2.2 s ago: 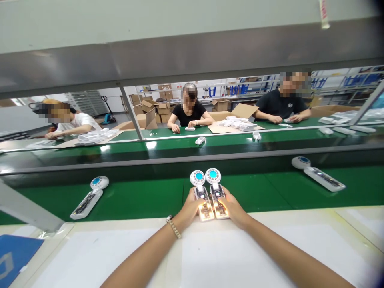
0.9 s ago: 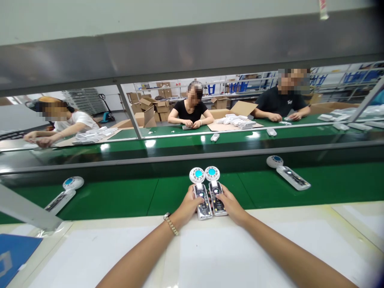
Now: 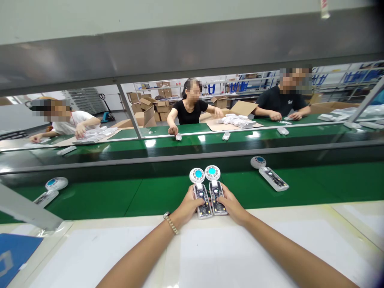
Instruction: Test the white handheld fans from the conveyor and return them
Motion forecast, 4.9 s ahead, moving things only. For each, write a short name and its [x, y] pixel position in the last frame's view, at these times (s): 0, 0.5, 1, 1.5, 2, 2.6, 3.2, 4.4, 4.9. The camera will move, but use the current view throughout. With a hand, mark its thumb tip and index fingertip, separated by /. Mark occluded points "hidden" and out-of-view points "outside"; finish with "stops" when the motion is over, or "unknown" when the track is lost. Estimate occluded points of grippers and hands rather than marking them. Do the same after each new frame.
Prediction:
white handheld fan with blue center: [201, 194] [201, 194] [201, 195] [201, 197] [195, 208] [193, 189] [81, 200] stops
white handheld fan with blue center: [216, 191] [217, 191] [216, 191] [219, 197] [228, 208] [235, 190] [217, 185] [200, 186] [200, 186]
white handheld fan with blue center: [269, 174] [269, 174] [269, 174] [269, 174] [269, 174] [269, 174] [202, 179] [217, 183] [219, 188]
left hand: [206, 202]/[202, 187] [205, 202]/[202, 187] [205, 203]/[202, 187] [201, 187]/[204, 189] [193, 181]/[206, 199] [194, 187]/[187, 179] [206, 202]/[208, 189] [213, 206]/[215, 196] [219, 215]/[224, 206]
right hand: [216, 198]/[214, 183] [216, 198]/[214, 183] [216, 198]/[213, 184] [218, 190]/[213, 191] [228, 182]/[218, 198] [240, 175]/[229, 183] [221, 189]/[221, 183] [216, 191]/[212, 186] [219, 189]/[218, 183]

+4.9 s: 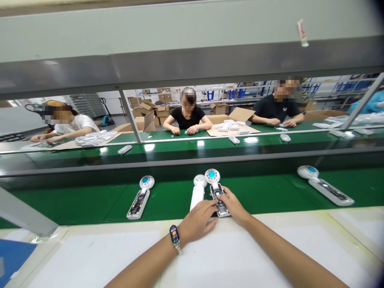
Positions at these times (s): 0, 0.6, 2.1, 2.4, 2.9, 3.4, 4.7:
white handheld fan with blue center: [197, 193] [197, 193] [197, 193] [197, 193] [197, 193] [154, 198] [166, 218]
white handheld fan with blue center: [217, 193] [217, 194] [218, 195] [218, 194] [218, 195] [223, 193] [206, 212]
left hand: [217, 220]/[222, 211] [188, 205]/[197, 190] [189, 200]/[192, 194] [191, 201]/[193, 196] [191, 201]/[190, 197] [165, 191]/[159, 180] [177, 214]/[176, 204]
right hand: [217, 194]/[216, 188] [217, 196]/[216, 188] [216, 196]/[215, 189] [217, 197]/[216, 189] [216, 196]/[215, 189] [217, 197]/[216, 188] [210, 210]/[208, 198]

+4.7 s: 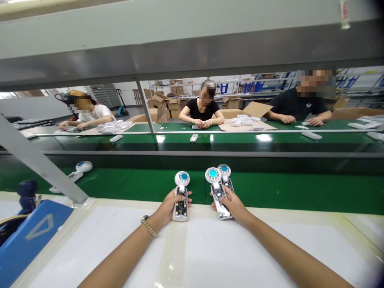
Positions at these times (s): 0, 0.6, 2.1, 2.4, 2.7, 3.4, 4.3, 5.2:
white handheld fan with blue center: [181, 196] [175, 181] [63, 184] stops
white handheld fan with blue center: [218, 194] [223, 195] [224, 194] [235, 203] [239, 204] [226, 186] [143, 184] [143, 184]
white handheld fan with blue center: [226, 179] [226, 179] [184, 182] [178, 182] [173, 181] [160, 180] [205, 197] [212, 207]
left hand: [187, 198]/[186, 190] [178, 191]/[175, 180] [186, 198]/[184, 189] [181, 195]/[178, 190] [174, 193]/[173, 188] [166, 186]/[160, 184] [197, 218]/[202, 210] [205, 233]/[206, 221]
right hand: [218, 198]/[216, 187] [218, 201]/[214, 187] [217, 202]/[215, 187] [229, 185]/[219, 196] [235, 180]/[226, 197] [228, 190]/[226, 182] [218, 194]/[213, 197] [224, 189]/[220, 186]

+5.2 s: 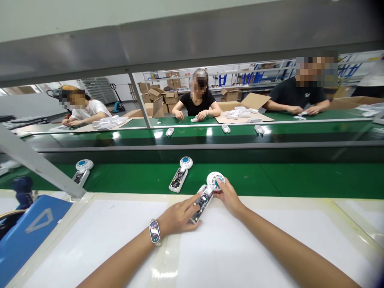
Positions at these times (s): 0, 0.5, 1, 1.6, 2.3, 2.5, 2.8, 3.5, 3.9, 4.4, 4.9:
white handheld fan with blue center: [206, 197] [207, 196] [205, 192] [207, 197] [205, 197] [205, 196] [206, 195] [205, 196] [205, 196] [203, 199] [201, 205]
left hand: [199, 221]/[199, 210] [203, 225]/[202, 210] [203, 225]/[202, 195] [204, 230]/[204, 198] [202, 227]/[203, 199] [203, 226]/[203, 198] [203, 227]/[204, 198] [203, 225]/[203, 197] [203, 226]/[204, 197] [196, 204]/[195, 183] [195, 205]/[193, 182]
right hand: [217, 179]/[215, 177] [217, 178]/[213, 178] [209, 192]/[204, 184] [204, 195]/[203, 186] [204, 203]/[202, 187] [205, 204]/[202, 187] [204, 205]/[202, 187] [204, 204]/[202, 187] [205, 205]/[203, 187] [203, 209]/[200, 189] [201, 215]/[197, 191]

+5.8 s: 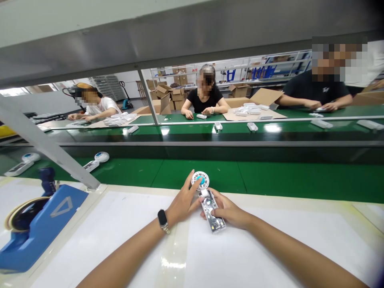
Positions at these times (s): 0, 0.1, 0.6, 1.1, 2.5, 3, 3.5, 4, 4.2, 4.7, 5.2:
white handheld fan with blue center: [208, 202] [208, 202] [209, 202] [210, 202] [208, 203] [209, 202] [209, 202] [210, 201] [217, 188] [217, 164] [161, 155]
left hand: [202, 198]/[202, 178] [202, 198]/[202, 178] [202, 197]/[202, 178] [202, 197]/[202, 178] [198, 193]/[202, 178] [198, 192]/[202, 178] [198, 192]/[202, 178] [198, 192]/[199, 176] [200, 195]/[199, 176] [198, 195]/[199, 180] [212, 206]/[221, 195]
right hand: [210, 214]/[203, 190] [209, 213]/[203, 190] [208, 211]/[203, 192] [209, 208]/[203, 191] [210, 213]/[204, 192] [210, 213]/[203, 192] [210, 212]/[203, 191] [211, 209]/[204, 191] [218, 192]/[212, 180] [222, 175]/[221, 173] [217, 195]/[213, 197]

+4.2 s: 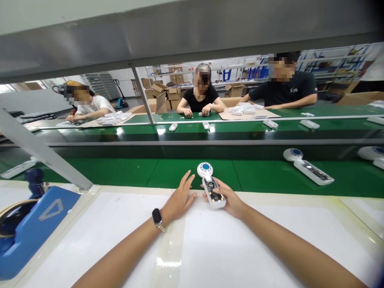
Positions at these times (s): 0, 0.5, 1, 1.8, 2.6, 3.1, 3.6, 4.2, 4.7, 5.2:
white handheld fan with blue center: [211, 186] [211, 162] [154, 154] stops
white handheld fan with blue center: [308, 167] [308, 167] [308, 167] [308, 167] [308, 167] [308, 167] [216, 158] [201, 159] [183, 155] [179, 162]
left hand: [195, 194]/[195, 175] [194, 194]/[195, 179] [207, 204]/[216, 193] [207, 206]/[219, 197] [204, 209]/[218, 195] [204, 209]/[218, 195] [206, 207]/[216, 196] [203, 195]/[207, 181] [191, 174]/[187, 159] [190, 178]/[191, 162]
right hand: [213, 190]/[208, 178] [217, 173]/[216, 172] [212, 194]/[209, 195] [215, 198]/[210, 197] [214, 197]/[209, 197] [215, 196]/[209, 196] [225, 173]/[228, 167] [214, 168]/[213, 168] [202, 178]/[202, 174] [200, 187]/[198, 176]

